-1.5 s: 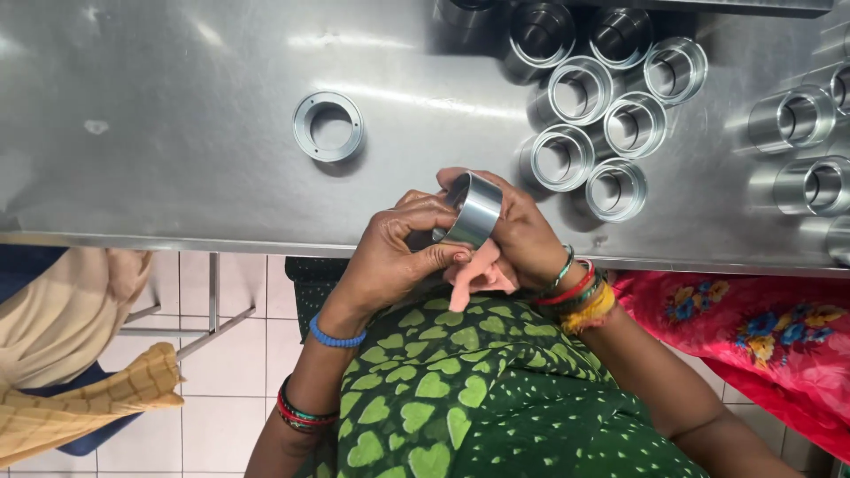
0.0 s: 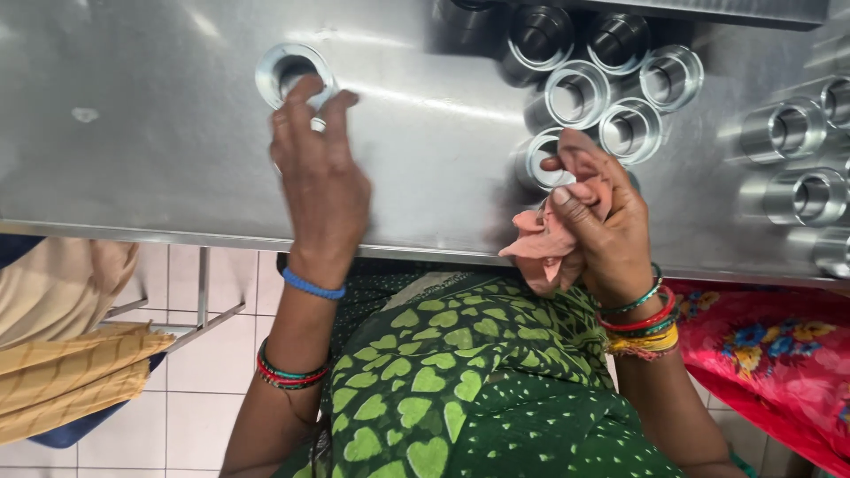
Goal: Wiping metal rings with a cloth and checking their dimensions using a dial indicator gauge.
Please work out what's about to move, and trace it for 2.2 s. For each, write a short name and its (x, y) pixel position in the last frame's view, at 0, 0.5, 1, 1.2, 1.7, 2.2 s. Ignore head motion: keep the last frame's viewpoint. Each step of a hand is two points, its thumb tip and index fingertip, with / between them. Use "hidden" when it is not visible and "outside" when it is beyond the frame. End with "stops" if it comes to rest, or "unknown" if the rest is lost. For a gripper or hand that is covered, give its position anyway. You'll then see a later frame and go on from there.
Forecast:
silver metal ring: (461, 16) (467, 74) (498, 215) (491, 213) (473, 206) (439, 177)
pink cloth: (551, 236) (562, 231) (499, 261) (506, 249) (528, 213) (500, 233)
left hand: (327, 145)/(348, 100) (470, 118)/(473, 95) (489, 263)/(492, 235) (489, 252)/(489, 241) (469, 246)/(468, 212) (411, 168)/(414, 125)
right hand: (554, 194)/(563, 144) (567, 194)/(571, 148) (484, 212)/(469, 182) (470, 222)/(464, 179) (502, 217)/(496, 166) (471, 223)/(481, 169)

